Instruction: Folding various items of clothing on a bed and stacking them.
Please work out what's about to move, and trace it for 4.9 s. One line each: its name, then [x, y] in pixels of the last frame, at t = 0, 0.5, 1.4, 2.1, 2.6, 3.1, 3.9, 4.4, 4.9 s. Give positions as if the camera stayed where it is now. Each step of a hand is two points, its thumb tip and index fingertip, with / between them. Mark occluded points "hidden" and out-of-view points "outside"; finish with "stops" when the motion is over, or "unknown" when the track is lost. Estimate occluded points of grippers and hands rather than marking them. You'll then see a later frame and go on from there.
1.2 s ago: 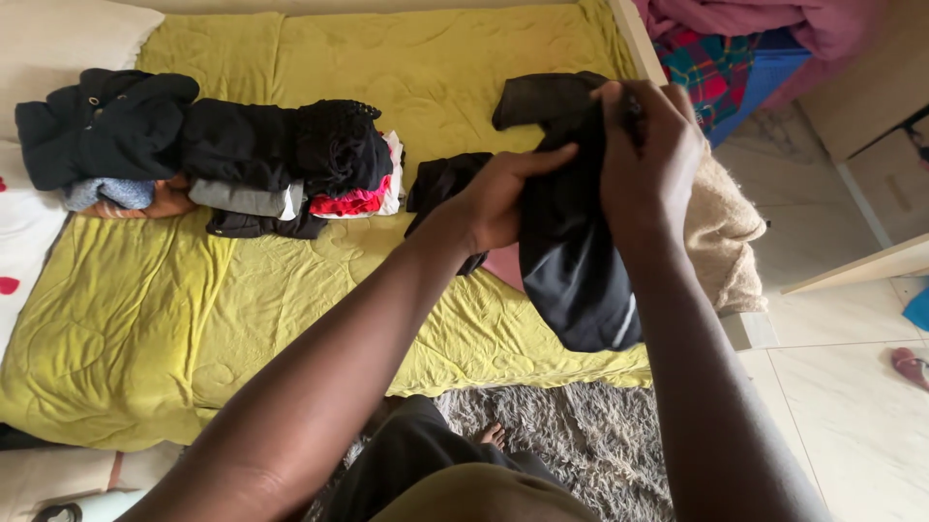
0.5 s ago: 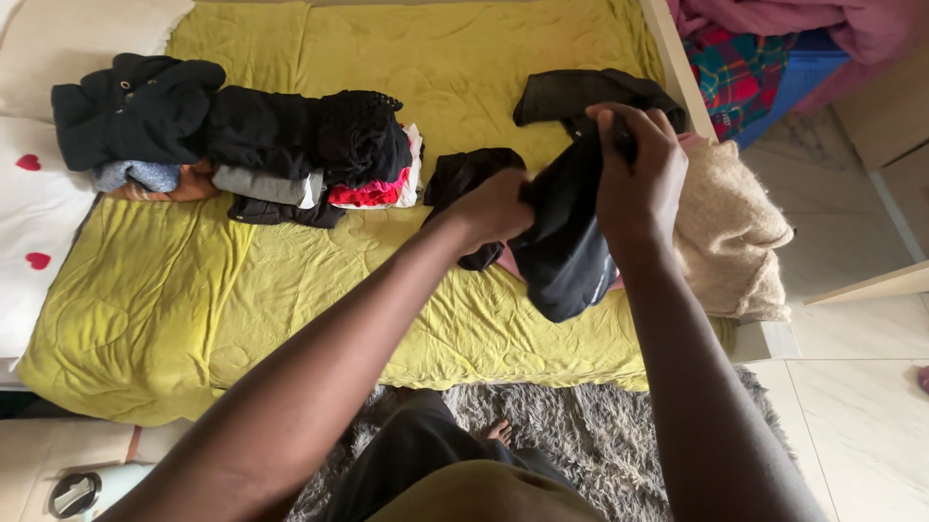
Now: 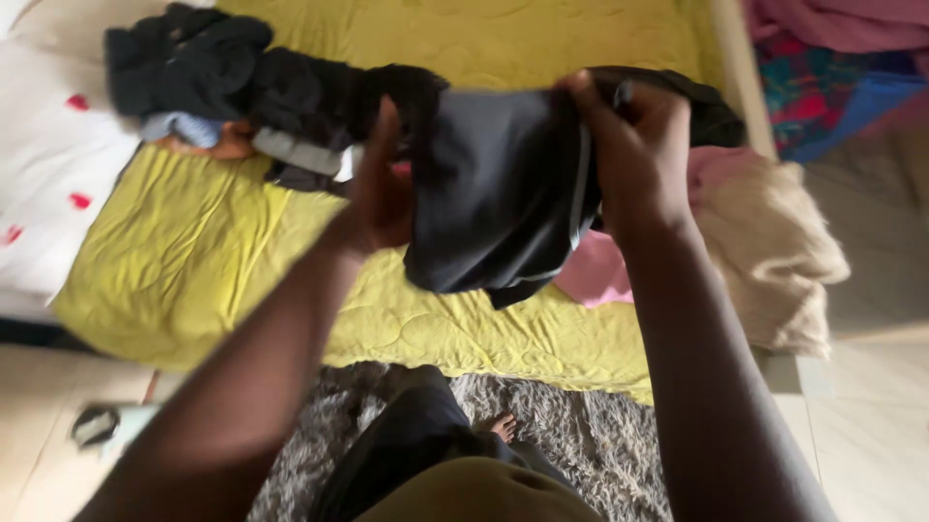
black garment with grey stripe: [501, 188] [411, 234] [287, 77] [306, 68] [314, 88] stops
left hand: [400, 114]/[483, 158] [307, 135]/[356, 142] [236, 51]/[226, 33] [233, 9]/outside [244, 101]/[244, 96] [252, 181]/[261, 182] [212, 259]/[222, 255] [135, 243]/[147, 244] [108, 281]/[126, 269]
right hand: [573, 88]/[554, 101] [454, 132]/[406, 163] [308, 61]/[302, 41] [340, 25]/[351, 20] [352, 86]/[352, 84] [377, 131]/[375, 125] [355, 223]/[353, 220] [285, 234]/[286, 225] [192, 279]/[209, 257]

